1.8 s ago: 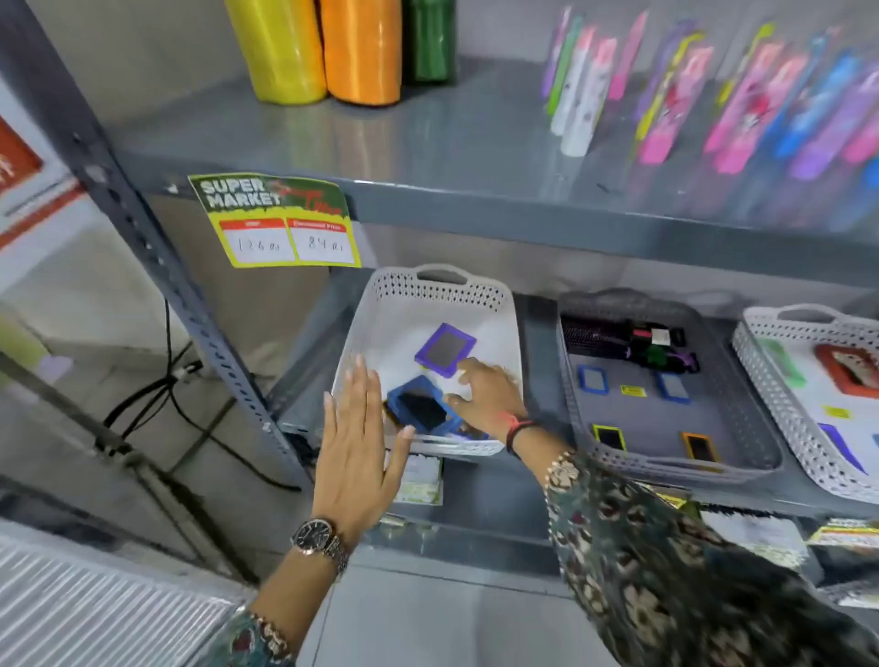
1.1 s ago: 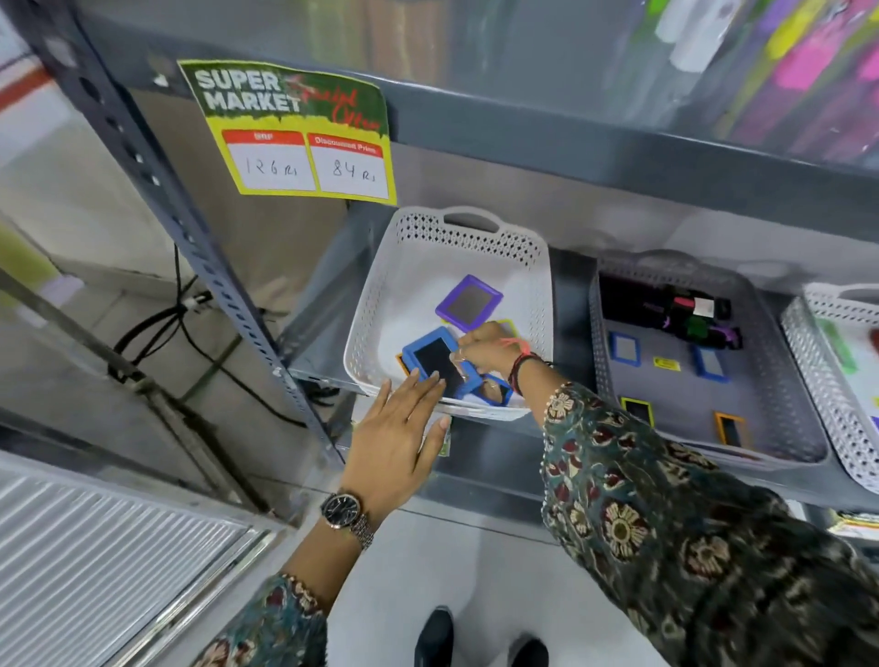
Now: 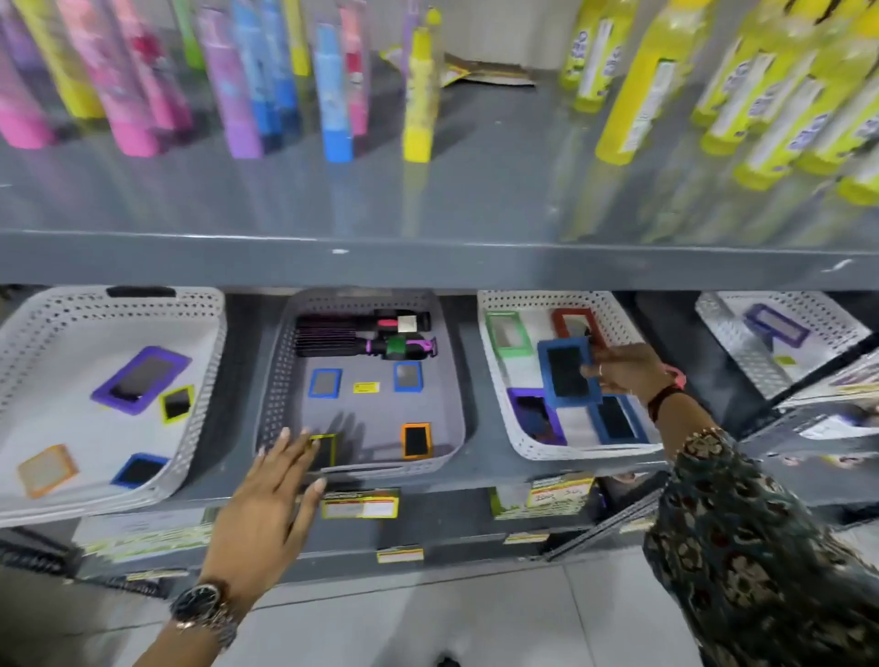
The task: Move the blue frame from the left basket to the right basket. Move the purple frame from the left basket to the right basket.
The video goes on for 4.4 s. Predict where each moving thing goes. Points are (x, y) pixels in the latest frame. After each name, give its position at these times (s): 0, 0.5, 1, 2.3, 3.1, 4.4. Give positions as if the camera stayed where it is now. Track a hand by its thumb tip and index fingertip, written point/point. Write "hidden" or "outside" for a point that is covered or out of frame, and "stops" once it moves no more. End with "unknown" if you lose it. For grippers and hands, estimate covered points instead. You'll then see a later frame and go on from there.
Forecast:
large blue framed mirror: (567, 371) (612, 412) (622, 406) stops
purple framed mirror: (141, 378) (141, 378) (141, 378) (123, 381) (360, 344) (534, 413)
left hand: (326, 477)/(319, 445) (359, 477)/(343, 441) (235, 480)/(222, 438) outside (273, 494)/(251, 436) (334, 491)/(313, 431)
right hand: (584, 373)/(588, 364) (626, 395)/(642, 396) (526, 340)/(525, 330) (115, 391)/(134, 344) (371, 337)/(381, 316) (546, 380)/(548, 380)

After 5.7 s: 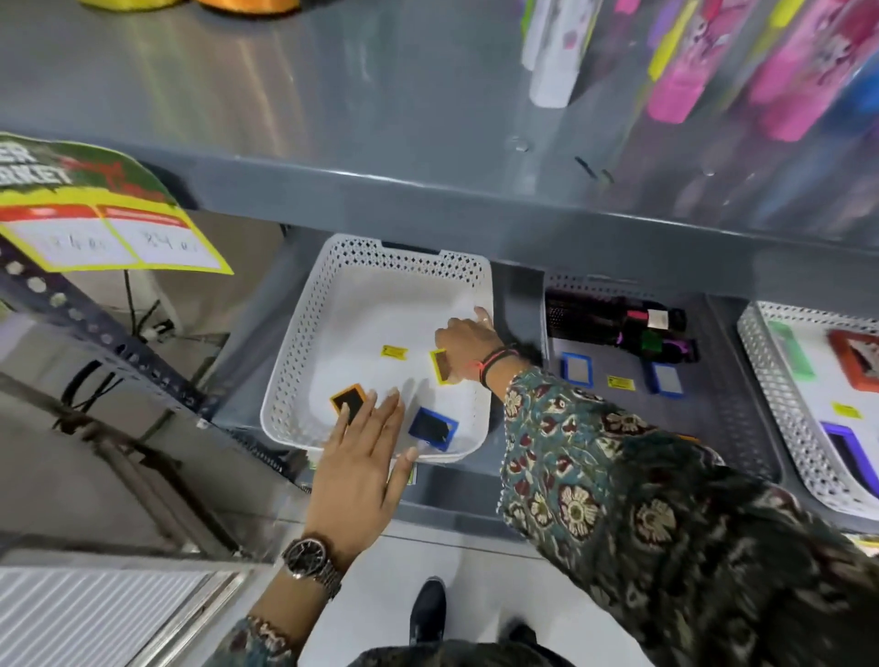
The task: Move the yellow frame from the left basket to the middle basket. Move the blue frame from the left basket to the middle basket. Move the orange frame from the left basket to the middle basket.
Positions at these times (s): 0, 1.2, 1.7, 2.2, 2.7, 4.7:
small yellow framed mirror: (442, 364) (592, 439) stops
small blue framed mirror: (433, 428) (433, 428) (433, 428) (433, 409) (433, 389) (580, 368)
left hand: (410, 448)/(398, 408) (414, 451)/(397, 413) (378, 451)/(355, 406) (378, 448)/(352, 400) (378, 449)/(354, 396) (360, 472)/(314, 400)
right hand: (449, 366)/(446, 349) (597, 435)/(601, 422) (514, 349)/(510, 341) unknown

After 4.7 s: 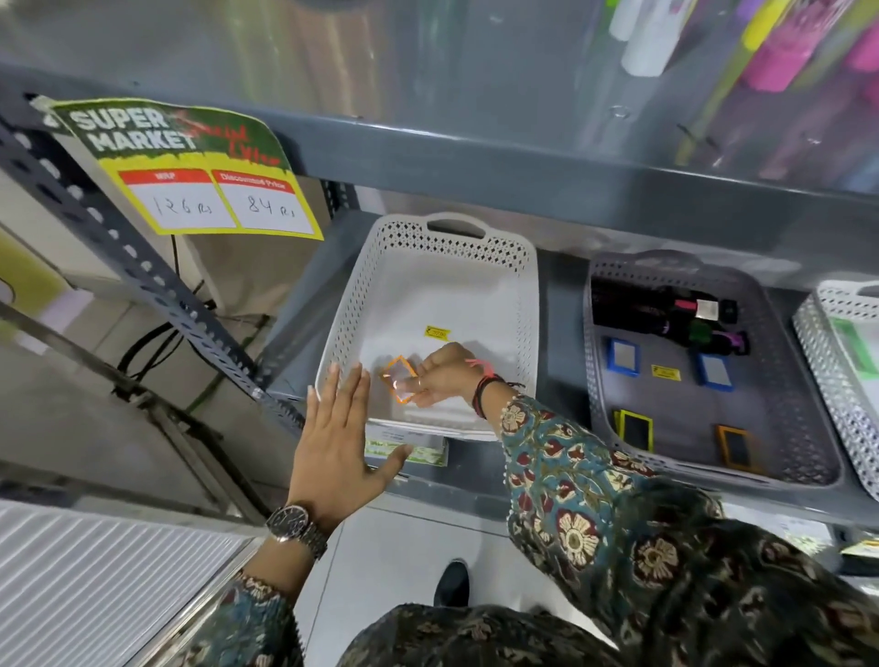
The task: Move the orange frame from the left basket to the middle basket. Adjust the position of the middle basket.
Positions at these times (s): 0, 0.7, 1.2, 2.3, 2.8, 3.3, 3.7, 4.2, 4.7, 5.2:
small orange framed mirror: (401, 378) (725, 384) (771, 448) (769, 458) (769, 458) (749, 455) (734, 455) stops
left hand: (409, 443)/(365, 374) (568, 447)/(530, 372) (595, 444)/(537, 376) (614, 416)/(598, 379) (734, 367)/(731, 384) (740, 379)/(743, 443) (709, 352)/(711, 406) (651, 341)/(618, 376) (646, 339)/(607, 381) (635, 324)/(611, 359)
right hand: (405, 383)/(411, 378) (722, 403)/(715, 393) (786, 446)/(776, 431) (824, 443)/(807, 412) (838, 366)/(794, 372) (823, 378)/(763, 415) (817, 367)/(752, 389) (702, 370)/(655, 417) (695, 368)/(650, 413) (709, 352)/(663, 386)

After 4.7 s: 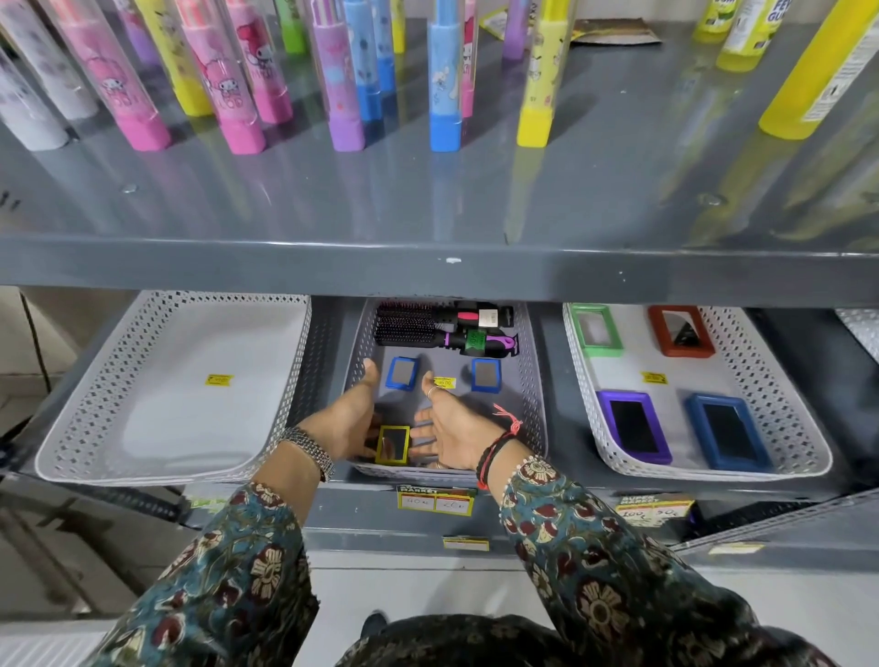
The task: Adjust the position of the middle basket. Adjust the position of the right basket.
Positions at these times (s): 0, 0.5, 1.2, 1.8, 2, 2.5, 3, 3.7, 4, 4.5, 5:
left hand: (376, 354)/(382, 398) (362, 343)/(381, 377) (351, 325)/(386, 345) (347, 327)/(375, 339) (370, 327)/(409, 337) (508, 348)/(527, 355) (636, 348)/(629, 346) (649, 343)/(618, 363) (691, 360)/(677, 393) (710, 375)/(736, 419) (700, 381)/(683, 350)
right hand: (422, 374)/(413, 422) (440, 357)/(426, 394) (442, 335)/(420, 360) (467, 337)/(445, 352) (503, 350)/(494, 342) (672, 367)/(663, 361) (673, 381)/(653, 389) (714, 358)/(684, 373) (756, 356)/(731, 381) (751, 366)/(733, 389) (791, 385)/(796, 354)

